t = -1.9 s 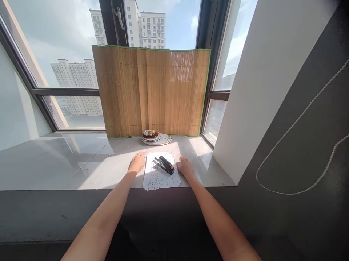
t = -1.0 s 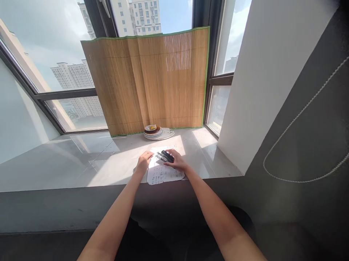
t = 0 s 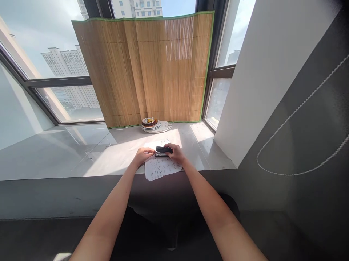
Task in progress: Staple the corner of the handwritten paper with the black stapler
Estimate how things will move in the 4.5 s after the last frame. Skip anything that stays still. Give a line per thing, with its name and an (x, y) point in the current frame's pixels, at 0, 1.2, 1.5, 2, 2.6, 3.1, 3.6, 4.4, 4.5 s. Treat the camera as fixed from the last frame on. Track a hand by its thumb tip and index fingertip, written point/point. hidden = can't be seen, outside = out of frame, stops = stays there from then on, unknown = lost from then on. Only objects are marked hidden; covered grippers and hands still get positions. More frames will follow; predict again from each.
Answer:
black stapler: (164, 152) (164, 151) (165, 150) (167, 150) (164, 153) (173, 150) (142, 159) stops
handwritten paper: (162, 163) (162, 163) (162, 163) (162, 163) (162, 163) (162, 163) (174, 155) (132, 163) (132, 163)
left hand: (155, 154)/(155, 154) (156, 153)/(156, 154) (155, 153)/(155, 154) (154, 153)/(155, 152) (157, 154)/(156, 157) (149, 152)/(155, 151) (147, 154)/(152, 154) (119, 150)/(121, 150) (120, 149)/(121, 150)
right hand: (165, 154)/(164, 149) (166, 153)/(164, 149) (167, 151)/(165, 148) (171, 150)/(168, 146) (165, 153)/(163, 150) (174, 152)/(174, 148) (180, 138)/(182, 136) (135, 147)/(137, 142) (135, 147)/(136, 142)

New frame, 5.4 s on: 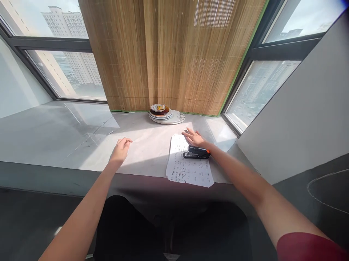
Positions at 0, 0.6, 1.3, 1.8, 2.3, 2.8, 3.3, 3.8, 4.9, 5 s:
black stapler: (197, 152) (197, 152) (206, 136) (208, 141) (207, 141) (209, 142) (206, 141) (200, 138) stops
handwritten paper: (189, 162) (189, 163) (192, 163) (193, 173) (192, 185) stops
left hand: (130, 143)/(133, 143) (171, 150)/(176, 147) (169, 149)/(174, 146) (169, 148)/(174, 146) (170, 150)/(175, 147) (172, 150)/(176, 148) (175, 154)/(178, 152) (178, 159)/(182, 153) stops
right hand: (187, 137)/(182, 133) (194, 130)/(191, 130) (204, 139)/(204, 133) (209, 143)/(206, 135) (209, 144)/(205, 136) (209, 144)/(205, 137) (206, 143)/(200, 136) (202, 139)/(195, 135) (201, 141)/(194, 137) (201, 141)/(194, 137)

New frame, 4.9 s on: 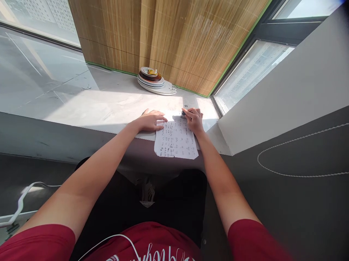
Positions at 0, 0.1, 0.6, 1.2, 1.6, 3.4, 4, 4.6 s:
black stapler: (185, 113) (185, 113) (184, 113) (184, 114) (194, 113) (167, 114) stops
handwritten paper: (176, 136) (176, 136) (176, 136) (176, 136) (176, 136) (171, 127) (131, 128) (161, 129)
left hand: (163, 127)/(167, 123) (164, 127)/(167, 123) (164, 127)/(167, 123) (163, 127)/(167, 123) (162, 127)/(165, 123) (87, 91)/(90, 93) (86, 95)/(87, 95) (151, 111)/(155, 107)
right hand: (187, 114)/(181, 110) (187, 114)/(181, 110) (187, 114)/(181, 110) (184, 116)/(177, 113) (193, 115)/(194, 109) (167, 105)/(168, 102) (129, 100)/(132, 94) (164, 102)/(163, 100)

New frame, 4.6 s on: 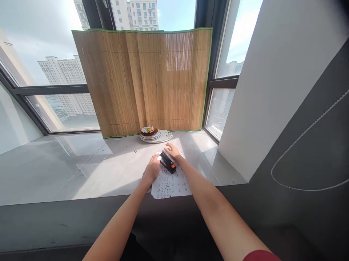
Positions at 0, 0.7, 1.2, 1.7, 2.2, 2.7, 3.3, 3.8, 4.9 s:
black stapler: (167, 162) (167, 162) (167, 162) (167, 162) (167, 162) (164, 162) (153, 165) (162, 163) (170, 163)
left hand: (157, 161)/(160, 156) (158, 166)/(161, 160) (142, 155)/(149, 152) (136, 160)/(145, 155) (136, 160)/(146, 156) (135, 161)/(146, 156) (132, 164)/(144, 155) (132, 164)/(144, 154) (143, 159)/(146, 159)
right hand: (166, 150)/(165, 147) (181, 154)/(178, 156) (182, 152)/(179, 163) (187, 153)/(180, 154) (182, 154)/(180, 163) (166, 163)/(165, 161) (161, 165)/(157, 163) (160, 162)/(158, 159) (188, 149)/(185, 150)

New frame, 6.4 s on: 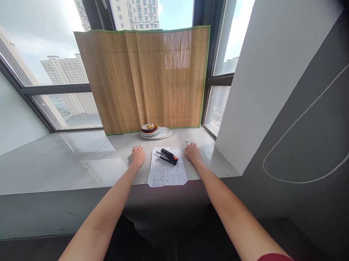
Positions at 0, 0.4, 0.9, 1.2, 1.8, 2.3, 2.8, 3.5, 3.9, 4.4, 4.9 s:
black stapler: (168, 157) (168, 157) (168, 157) (167, 156) (168, 160) (168, 160) (170, 158) (169, 161) (191, 153) (189, 154) (185, 155)
left hand: (145, 151)/(144, 151) (141, 155)/(143, 155) (142, 157)/(145, 158) (143, 158)/(149, 157) (154, 156)/(156, 153) (157, 160)/(157, 161) (156, 159)/(155, 158) (161, 167)/(162, 161) (162, 166)/(163, 165) stops
right hand: (189, 148)/(187, 149) (189, 149)/(186, 150) (175, 149)/(173, 150) (169, 164)/(169, 159) (171, 166)/(168, 160) (171, 166)/(169, 160) (173, 162)/(170, 157) (170, 164)/(168, 158) (192, 153)/(191, 148) (191, 154)/(188, 150) (184, 164)/(181, 162)

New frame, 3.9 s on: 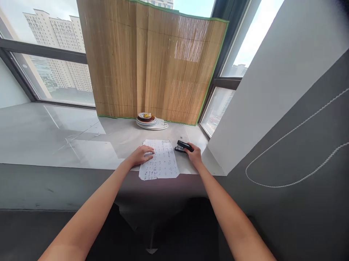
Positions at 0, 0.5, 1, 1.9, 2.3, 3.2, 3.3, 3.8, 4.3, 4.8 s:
black stapler: (184, 147) (182, 148) (179, 148) (181, 148) (179, 146) (173, 143) stops
right hand: (184, 147)/(185, 143) (184, 149)/(181, 145) (175, 157)/(173, 155) (178, 153)/(176, 151) (179, 148)/(174, 142) (175, 144)/(168, 140) (175, 144)/(168, 140) (175, 144)/(169, 140) (175, 144)/(168, 140) (170, 147)/(166, 144)

